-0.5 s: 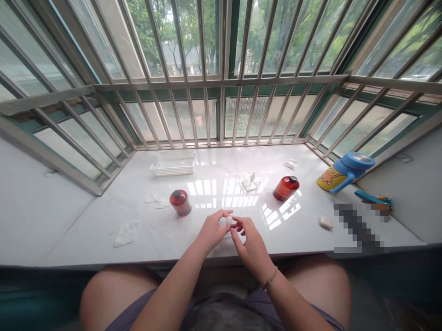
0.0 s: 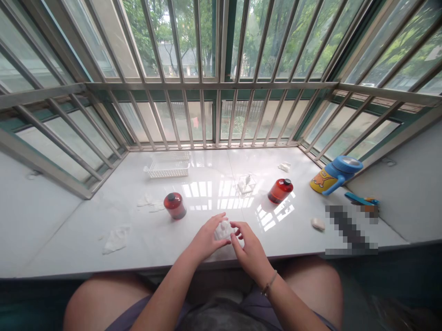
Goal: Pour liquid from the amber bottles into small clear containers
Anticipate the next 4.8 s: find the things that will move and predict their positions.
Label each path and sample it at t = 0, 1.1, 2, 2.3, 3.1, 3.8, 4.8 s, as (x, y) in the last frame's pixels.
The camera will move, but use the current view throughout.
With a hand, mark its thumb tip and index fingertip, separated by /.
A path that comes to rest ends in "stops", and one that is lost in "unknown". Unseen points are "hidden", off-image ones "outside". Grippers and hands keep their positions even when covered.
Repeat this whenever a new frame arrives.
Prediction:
small translucent cap: (224, 226) (222, 224) (232, 215) (232, 216) (252, 206) hidden hidden
left hand: (229, 242)/(229, 220) (226, 238)/(221, 222) (226, 239)/(220, 218) (226, 240)/(220, 219) (198, 231)/(196, 223) (211, 247)/(211, 234) (158, 202)/(154, 208)
right hand: (234, 235)/(229, 225) (233, 240)/(225, 226) (231, 222)/(232, 217) (230, 222)/(232, 218) (252, 210)/(251, 201) (224, 235)/(213, 226) (232, 250)/(221, 241)

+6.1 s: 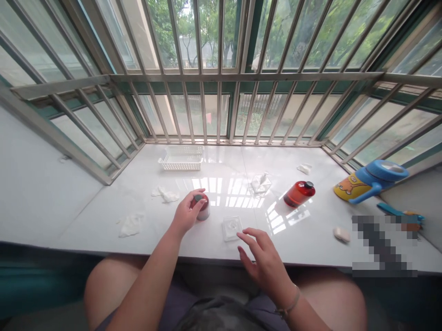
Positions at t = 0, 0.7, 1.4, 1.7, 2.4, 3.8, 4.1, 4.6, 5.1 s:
small clear square container: (231, 229) (231, 229) (231, 229) (231, 229) (231, 229) (231, 229) (232, 227) (227, 237) (227, 238)
amber bottle: (201, 207) (203, 208) (203, 208) (203, 208) (203, 207) (265, 247) (263, 242) (257, 239) (257, 236)
black bottle cap: (198, 198) (201, 200) (190, 192) (175, 209) hidden (178, 216) stops
left hand: (203, 200)/(204, 197) (209, 203)/(199, 198) (195, 195)/(193, 187) (172, 211)/(178, 206) (205, 217)/(193, 197) (236, 250)/(226, 217) (236, 240)/(229, 217) (229, 249)/(225, 225) (231, 251)/(228, 227)
right hand: (244, 248)/(238, 235) (242, 248)/(235, 235) (244, 249)/(237, 237) (246, 252)/(239, 239) (244, 253)/(236, 240) (256, 255)/(271, 236) (258, 248)/(268, 229) (262, 247)/(261, 227) (264, 241)/(257, 223)

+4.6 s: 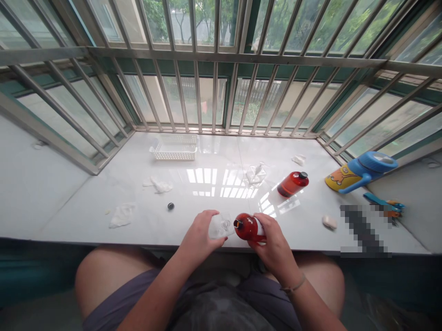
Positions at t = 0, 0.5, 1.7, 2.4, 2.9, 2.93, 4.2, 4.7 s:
right hand: (255, 236)/(255, 216) (257, 229)/(251, 213) (261, 226)/(250, 210) stops

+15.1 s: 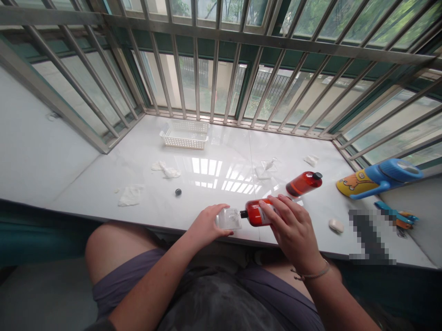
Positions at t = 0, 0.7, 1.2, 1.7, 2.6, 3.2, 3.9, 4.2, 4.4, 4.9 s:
right hand: (274, 216)/(261, 204) (275, 215)/(261, 204) (276, 215)/(261, 204) (276, 215)/(260, 204) (273, 215)/(258, 203) (274, 214)/(257, 203) (270, 214)/(254, 204) (270, 213)/(253, 204) (268, 212)/(252, 203) (267, 211)/(249, 203)

